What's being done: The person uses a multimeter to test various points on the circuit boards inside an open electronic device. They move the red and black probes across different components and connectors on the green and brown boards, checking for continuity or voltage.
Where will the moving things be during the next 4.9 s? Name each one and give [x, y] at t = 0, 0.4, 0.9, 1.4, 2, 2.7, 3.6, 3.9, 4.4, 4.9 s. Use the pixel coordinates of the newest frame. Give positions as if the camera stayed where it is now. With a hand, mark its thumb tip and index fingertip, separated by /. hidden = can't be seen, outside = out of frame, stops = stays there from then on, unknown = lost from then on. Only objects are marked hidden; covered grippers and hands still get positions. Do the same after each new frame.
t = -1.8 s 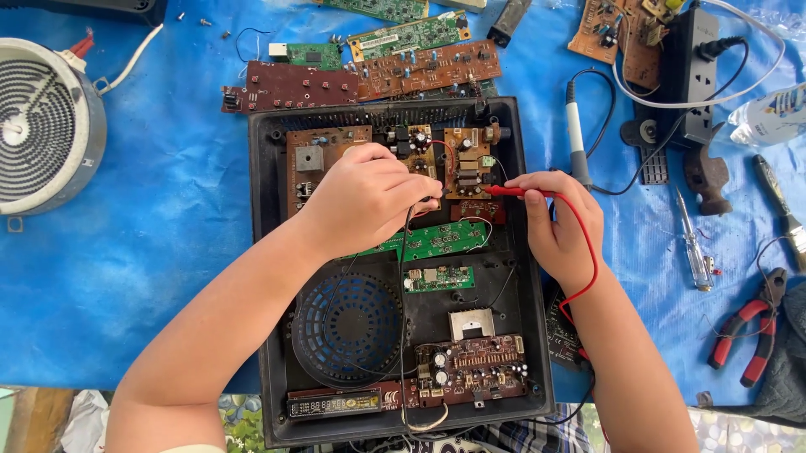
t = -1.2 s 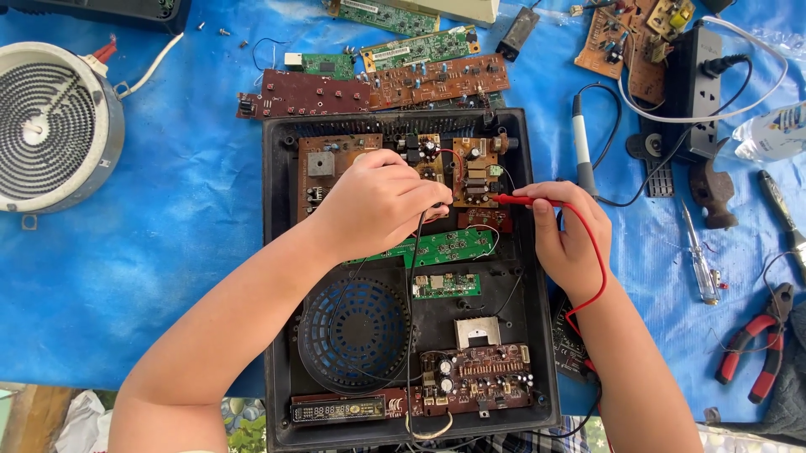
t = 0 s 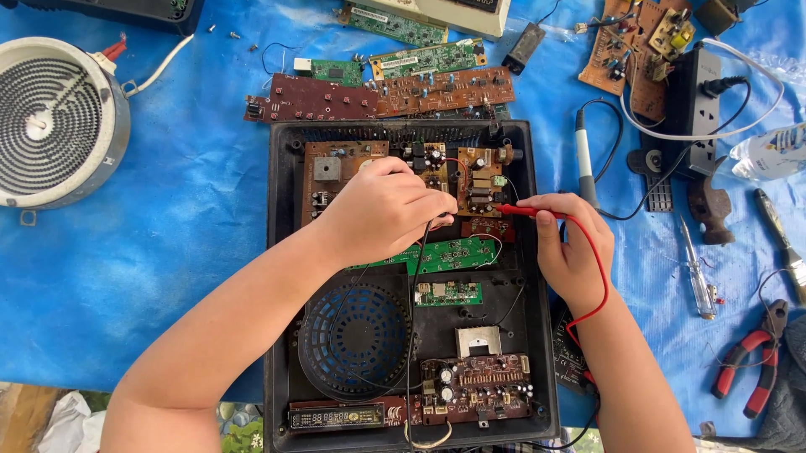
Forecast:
red multimeter probe: [525, 210] [520, 209] [516, 212] [513, 214] [513, 212] [512, 213] [513, 216] [518, 219] [534, 219] [480, 227]
black multimeter probe: [445, 215] [443, 214] [442, 215] [440, 218] [440, 217] [441, 218] [445, 222] [436, 221] [423, 210] [383, 172]
left hand: [432, 207]/[444, 211] [429, 207]/[442, 211] [428, 210]/[442, 213] [428, 211]/[439, 214] [432, 211]/[438, 216] [431, 210]/[436, 217] [427, 213]/[438, 218] [424, 211]/[435, 216] [432, 205]/[438, 204] [409, 183]/[397, 177]
right hand: [542, 206]/[531, 204] [542, 207]/[529, 204] [539, 208]/[526, 206] [536, 209]/[524, 208] [538, 208]/[525, 206] [537, 210]/[525, 207] [542, 212]/[529, 209] [545, 214]/[532, 214] [567, 222]/[554, 215] [502, 242]/[497, 228]

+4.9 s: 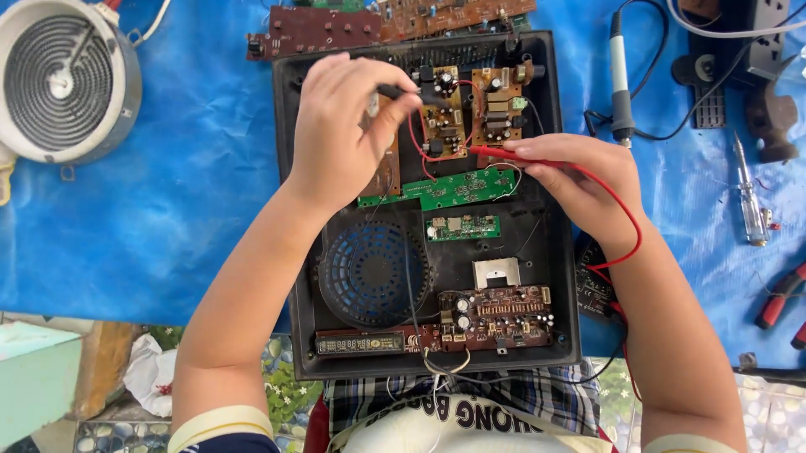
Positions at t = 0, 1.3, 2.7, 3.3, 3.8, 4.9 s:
red multimeter probe: [506, 154] [492, 156] [505, 184] stops
black multimeter probe: [392, 92] [429, 165] [432, 182] [432, 185] stops
left hand: [421, 104]/[408, 97] [432, 165]/[428, 160] [427, 188]/[435, 179] [428, 191]/[431, 182] stops
right hand: [531, 170]/[526, 154] [508, 169]/[502, 150] [519, 170]/[523, 160] [516, 169]/[521, 159] [518, 168]/[521, 161] [513, 172]/[517, 166]

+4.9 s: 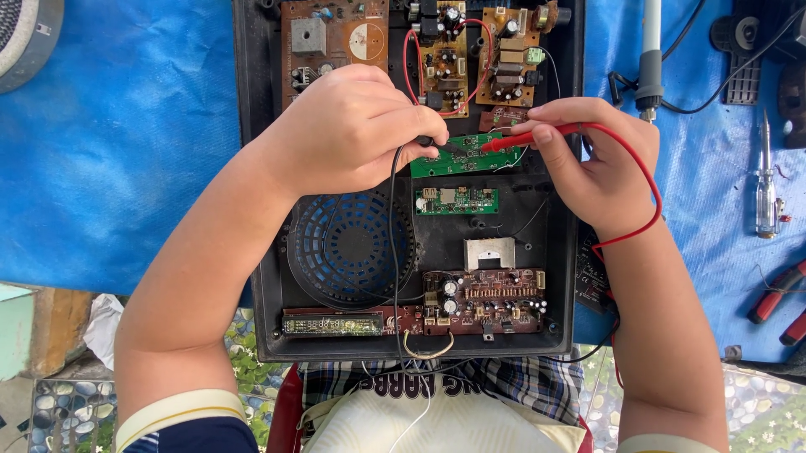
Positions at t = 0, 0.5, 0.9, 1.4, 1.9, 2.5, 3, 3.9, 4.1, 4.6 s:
red multimeter probe: [515, 140] [514, 146] [514, 145] [511, 145] [513, 155] [511, 154] [510, 156] [518, 175] [516, 174] [504, 184]
black multimeter probe: [435, 145] [436, 150] [435, 149] [434, 151] [437, 156] [437, 155] [437, 156] [436, 178] stops
left hand: [430, 147]/[433, 139] [426, 151]/[432, 143] [427, 151]/[433, 142] [422, 150]/[431, 144] [430, 158]/[430, 150] [429, 159]/[429, 149] [427, 162]/[430, 152] [424, 187]/[430, 176] [419, 191]/[430, 181] [422, 196]/[434, 182]
right hand: [535, 126]/[540, 119] [531, 129]/[538, 121] [534, 131]/[539, 123] [530, 131]/[537, 123] [534, 133]/[535, 130] [531, 132]/[536, 130] [528, 135]/[535, 131] [534, 150]/[528, 138] [534, 149]/[530, 138] [509, 181]/[511, 176]

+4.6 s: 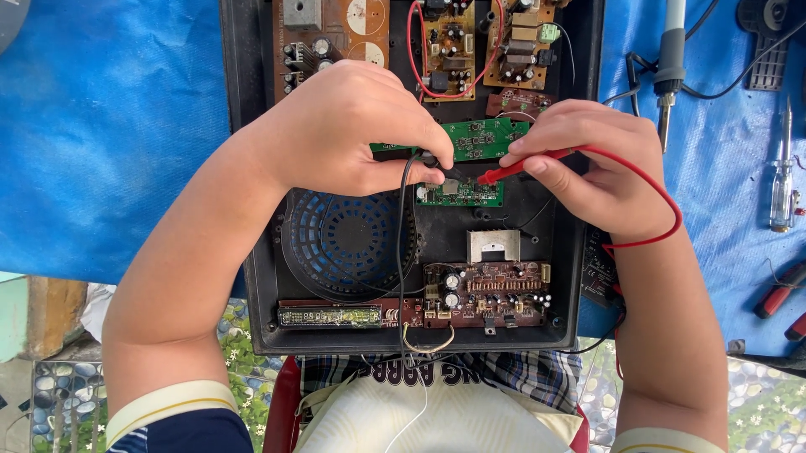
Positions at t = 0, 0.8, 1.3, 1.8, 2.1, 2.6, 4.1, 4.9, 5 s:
red multimeter probe: [514, 167] [510, 171] [508, 171] [507, 172] [507, 172] [508, 175] [504, 183] [509, 185] [511, 186]
black multimeter probe: [440, 167] [438, 175] [436, 172] [437, 174] [437, 173] [439, 176] [436, 185] [457, 213] [454, 215]
left hand: [423, 182]/[437, 167] [422, 189]/[437, 173] [421, 186]/[434, 172] [421, 186]/[436, 173] [418, 185]/[433, 172] [425, 189]/[436, 172] [413, 195]/[433, 183] [442, 224]/[453, 211] [446, 220]/[450, 211]

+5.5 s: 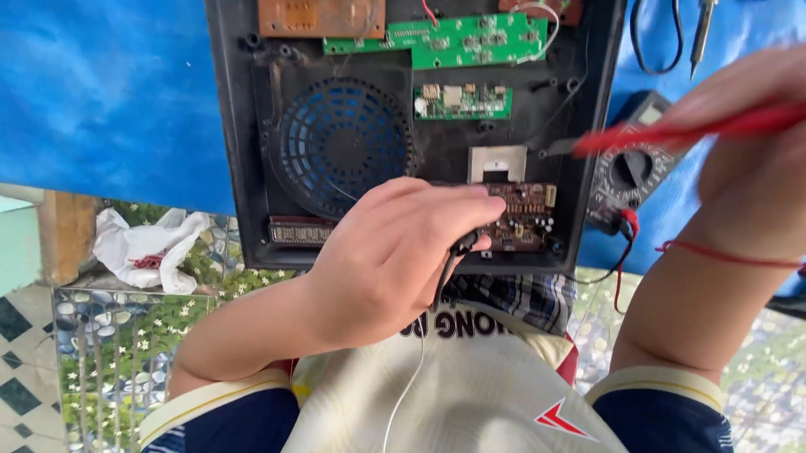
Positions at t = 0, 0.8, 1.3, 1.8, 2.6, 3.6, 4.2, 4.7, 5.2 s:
red multimeter probe: [655, 133] [524, 245] [517, 244] [520, 240] [516, 247] [513, 242] [516, 241] [516, 239] [520, 257]
black multimeter probe: [466, 242] [451, 271] [449, 275] hidden hidden hidden hidden [479, 228] hidden
left hand: [475, 238]/[493, 201] [458, 250]/[462, 252] [457, 264]/[463, 251] [468, 271]/[471, 257] [481, 281]/[475, 270] [466, 260]/[483, 256] [462, 260]/[480, 260] [454, 254]/[476, 262] [463, 264]/[479, 269]
right hand: [764, 115]/[691, 118] [550, 255]/[555, 248] [540, 245]/[549, 246] [545, 247]/[554, 240] [524, 250]/[547, 247] [517, 256]/[526, 241] [523, 255]/[530, 235] [524, 250]/[534, 231] [542, 262]/[540, 249]

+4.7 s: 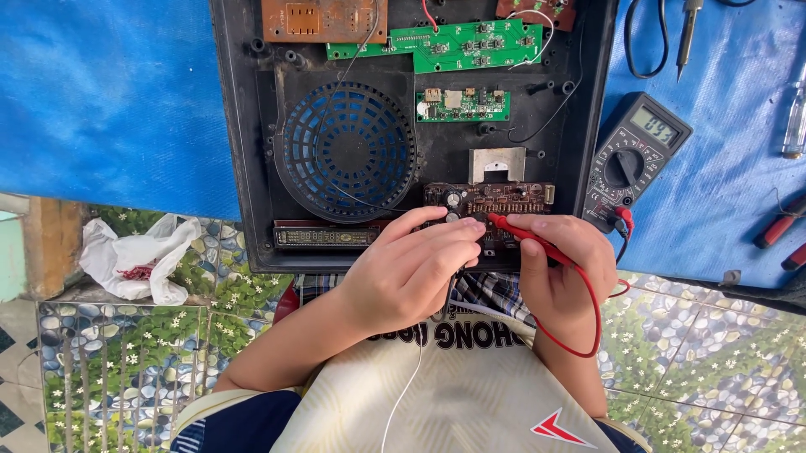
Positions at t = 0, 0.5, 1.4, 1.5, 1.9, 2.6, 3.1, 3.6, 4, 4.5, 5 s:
red multimeter probe: [516, 230] [520, 248] [507, 252] [507, 251] [505, 251] [504, 248] [504, 246] [503, 246] [502, 245] [502, 244] [592, 244]
left hand: [456, 244]/[478, 252] [465, 255]/[481, 259] [453, 259]/[484, 266] [454, 259]/[485, 264] [458, 259]/[485, 264] [471, 264]/[487, 261] [476, 265]/[486, 261] [472, 262]/[481, 260] [474, 263]/[483, 261] [475, 262]/[483, 260] [470, 273]/[474, 264]
right hand: [525, 240]/[534, 223] [542, 253]/[539, 240] [513, 286]/[505, 275] [517, 288]/[505, 276] [515, 284]/[504, 272] [519, 276]/[505, 270] [519, 274]/[504, 268] [519, 275]/[505, 266] [517, 275]/[501, 264] [518, 274]/[501, 263] [659, 262]/[653, 234]

